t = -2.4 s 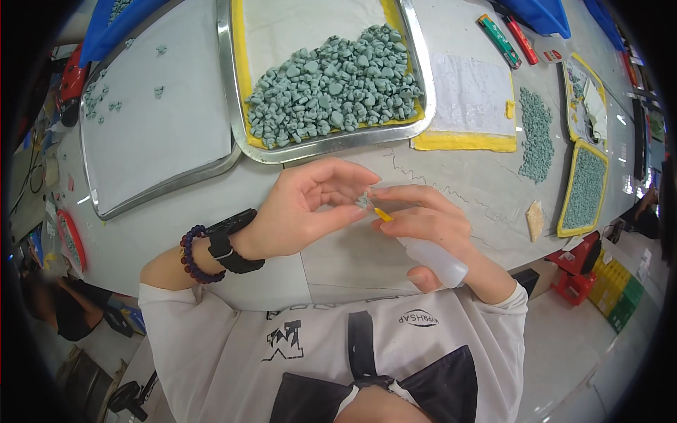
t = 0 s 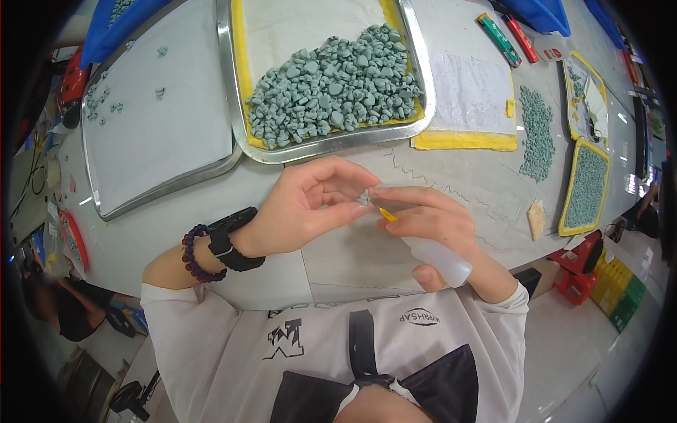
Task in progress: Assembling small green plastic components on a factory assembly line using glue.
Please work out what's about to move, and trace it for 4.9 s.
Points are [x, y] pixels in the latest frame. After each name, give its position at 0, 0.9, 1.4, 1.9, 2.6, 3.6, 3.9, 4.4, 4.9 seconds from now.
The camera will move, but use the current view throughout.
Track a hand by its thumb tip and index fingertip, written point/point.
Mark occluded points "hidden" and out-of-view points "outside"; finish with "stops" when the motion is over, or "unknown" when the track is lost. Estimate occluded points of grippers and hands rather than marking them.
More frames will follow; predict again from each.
white glue bottle with yellow nozzle: [435, 256] [446, 220] [456, 194] stops
green plastic component: [364, 198] [350, 200] [353, 195] [352, 195] [352, 196] [368, 198] [369, 198] [366, 184] [363, 178]
left hand: [357, 213]/[372, 180] [345, 213]/[359, 184] [345, 206]/[361, 175] unknown
right hand: [411, 273]/[393, 225] [436, 206]/[438, 182] [531, 182]/[538, 178] [520, 184]/[524, 177] [520, 181]/[524, 178] [401, 213]/[401, 203] [401, 206]/[400, 197] [366, 224]/[362, 220] [364, 213]/[354, 201]

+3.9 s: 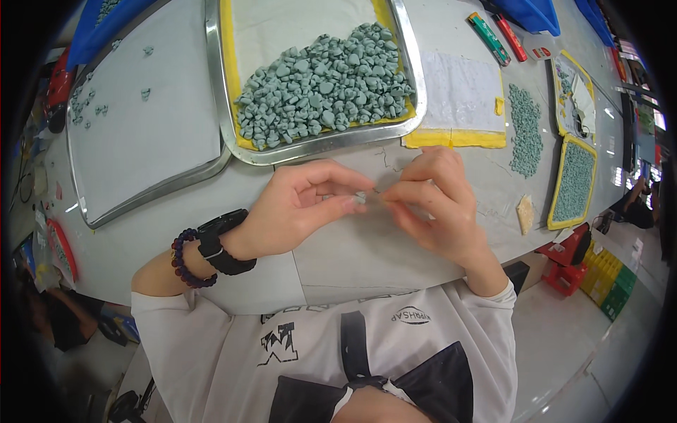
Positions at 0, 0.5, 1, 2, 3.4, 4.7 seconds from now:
green plastic component: [361, 197] [358, 184] [355, 177] [353, 171] [348, 173] [349, 179]
left hand: [350, 206]/[369, 182] [345, 187]/[363, 169] [344, 183]/[359, 165] [341, 178]/[354, 158] [337, 178]/[348, 159] [336, 185]/[349, 166]
right hand: [393, 204]/[393, 195] [359, 223]/[355, 219] [356, 212]/[346, 200] [346, 195]/[347, 191] [346, 198]/[341, 188] [365, 204]/[368, 198]

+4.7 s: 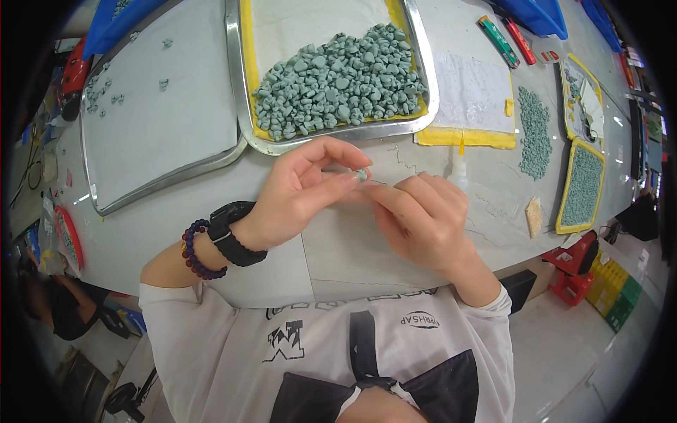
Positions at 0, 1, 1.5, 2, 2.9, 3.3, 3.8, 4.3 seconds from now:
green plastic component: [362, 174] [372, 189] [370, 195] [369, 196] [368, 193] [365, 196] stops
left hand: [349, 179]/[362, 162] [355, 198]/[369, 171] [358, 200]/[376, 183] unknown
right hand: [378, 200]/[380, 193] [392, 197]/[394, 189] [388, 198]/[387, 192] [386, 204]/[385, 198] [385, 201]/[387, 195] [384, 202]/[385, 196] [381, 203]/[383, 197] [380, 200]/[379, 191]

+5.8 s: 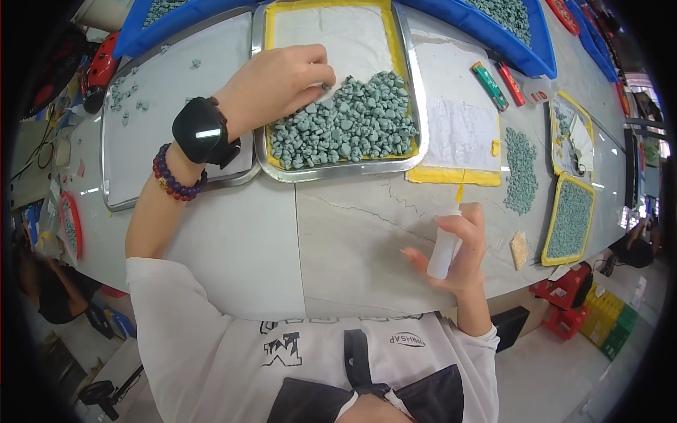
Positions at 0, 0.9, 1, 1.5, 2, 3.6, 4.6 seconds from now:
white glue bottle with yellow nozzle: [445, 245] [414, 272] [414, 268] [426, 272] [422, 268] [418, 261] [421, 261]
left hand: [315, 86]/[324, 80] [354, 234]/[364, 209] [353, 235]/[369, 212] [351, 232]/[370, 212] [351, 237]/[362, 213] unknown
right hand: [402, 253]/[442, 221] [389, 322]/[384, 250] [390, 321]/[383, 248] [395, 318]/[391, 251] [403, 314]/[384, 251] [396, 290]/[382, 242] [399, 288]/[386, 244]

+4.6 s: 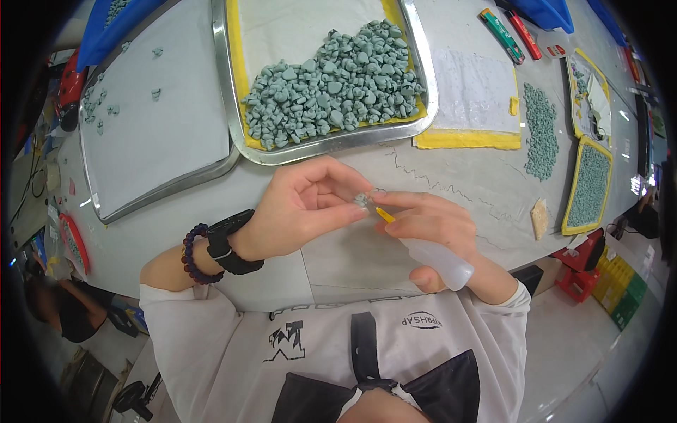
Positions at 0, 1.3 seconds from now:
green plastic component: [362, 200] [360, 220]
left hand: [355, 215]/[364, 186] [350, 232]/[375, 195]
right hand: [410, 284]/[392, 227] [403, 222]/[392, 209]

